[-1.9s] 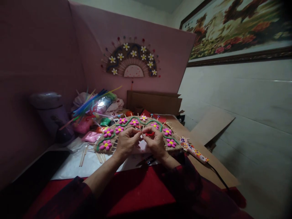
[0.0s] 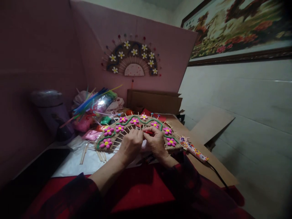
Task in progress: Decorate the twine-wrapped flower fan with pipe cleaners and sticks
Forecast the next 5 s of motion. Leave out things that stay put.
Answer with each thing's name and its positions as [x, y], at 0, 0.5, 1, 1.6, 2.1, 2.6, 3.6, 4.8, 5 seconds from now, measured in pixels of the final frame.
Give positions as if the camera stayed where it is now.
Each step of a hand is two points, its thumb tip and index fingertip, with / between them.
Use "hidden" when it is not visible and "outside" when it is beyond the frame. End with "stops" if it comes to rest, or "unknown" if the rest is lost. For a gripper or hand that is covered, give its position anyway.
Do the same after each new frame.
left hand: [140, 135]/[142, 139] [144, 129]/[143, 135] [143, 129]/[143, 135] [143, 130]/[140, 134] [139, 133]/[141, 135] [143, 130]/[142, 133] [141, 131]/[137, 135] [141, 131]/[141, 132] [141, 131]/[140, 132]

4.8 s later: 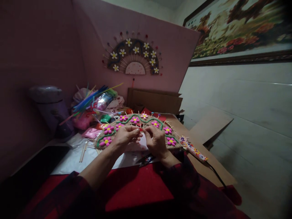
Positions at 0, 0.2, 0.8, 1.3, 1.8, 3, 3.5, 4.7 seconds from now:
small red ribbon piece: [141, 130] [141, 130] [138, 135] [141, 130] [141, 131] [139, 130] [138, 135] [139, 132]
left hand: [142, 129]/[141, 131] [142, 129]/[141, 131] [139, 135]/[136, 138] [139, 132]/[141, 132] [137, 133]/[140, 132] [141, 129]/[137, 131] [135, 136]/[138, 138] [139, 132]/[139, 133]
right hand: [145, 131]/[144, 134] [144, 131]/[143, 134] [143, 136]/[139, 137] [143, 131]/[143, 135] [143, 129]/[144, 134] [140, 132]/[140, 136] [141, 138]/[138, 139] [140, 134]/[142, 139]

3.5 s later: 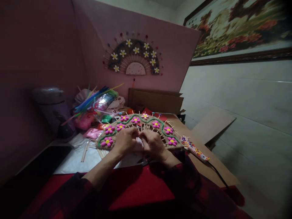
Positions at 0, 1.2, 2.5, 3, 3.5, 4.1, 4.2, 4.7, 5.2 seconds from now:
small red ribbon piece: [138, 135] [140, 132] [141, 130] stops
left hand: [135, 136]/[138, 137] [140, 132]/[140, 133] [144, 132]/[142, 134] [141, 130]/[140, 132] [141, 134]/[142, 134] [144, 130]/[143, 132] [143, 131]/[143, 133] [143, 129]/[142, 131] [142, 134]/[142, 134]
right hand: [142, 137]/[139, 139] [141, 134]/[142, 139] [142, 131]/[144, 136] [143, 133]/[141, 136] [143, 131]/[143, 137] [143, 130]/[142, 131] stops

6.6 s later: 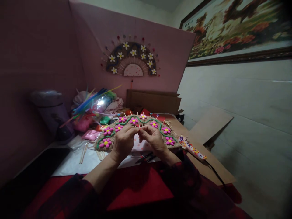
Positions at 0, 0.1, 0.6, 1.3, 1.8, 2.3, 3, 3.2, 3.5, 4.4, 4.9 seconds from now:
right hand: [140, 129]/[140, 132] [140, 129]/[140, 131] [140, 131]/[140, 131] [138, 132]/[141, 134] [139, 133]/[142, 136] [141, 133]/[142, 135] [140, 133]/[142, 138] [140, 134]/[142, 140] [140, 133]/[141, 139] stops

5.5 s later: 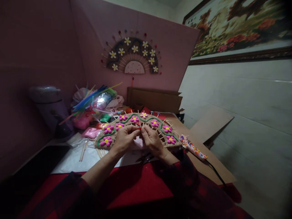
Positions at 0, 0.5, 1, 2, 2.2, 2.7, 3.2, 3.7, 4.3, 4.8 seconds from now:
left hand: [141, 130]/[141, 131] [140, 131]/[140, 133] [138, 134]/[138, 138] [141, 131]/[140, 133] [142, 132]/[140, 135] [138, 134]/[138, 136] [141, 129]/[141, 130] [143, 131]/[141, 132] stops
right hand: [142, 129]/[141, 136] [141, 131]/[141, 137] [140, 135]/[141, 140] [141, 132]/[142, 138] [141, 133]/[141, 139] [140, 135]/[139, 140] [142, 131]/[142, 138] [141, 132]/[142, 139] [140, 134]/[139, 140] [143, 130]/[142, 137]

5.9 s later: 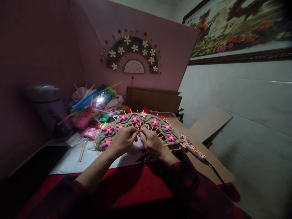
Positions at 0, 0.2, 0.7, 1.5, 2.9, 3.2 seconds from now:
left hand: [138, 133]/[138, 138] [136, 135]/[136, 141] [136, 136]/[136, 140] [138, 132]/[139, 134] [140, 129]/[139, 128] [138, 127]/[139, 128]
right hand: [141, 134]/[140, 138] [139, 136]/[139, 141] [138, 137]/[136, 141] [139, 133]/[138, 139] [139, 130]/[139, 140] [178, 129]/[177, 135]

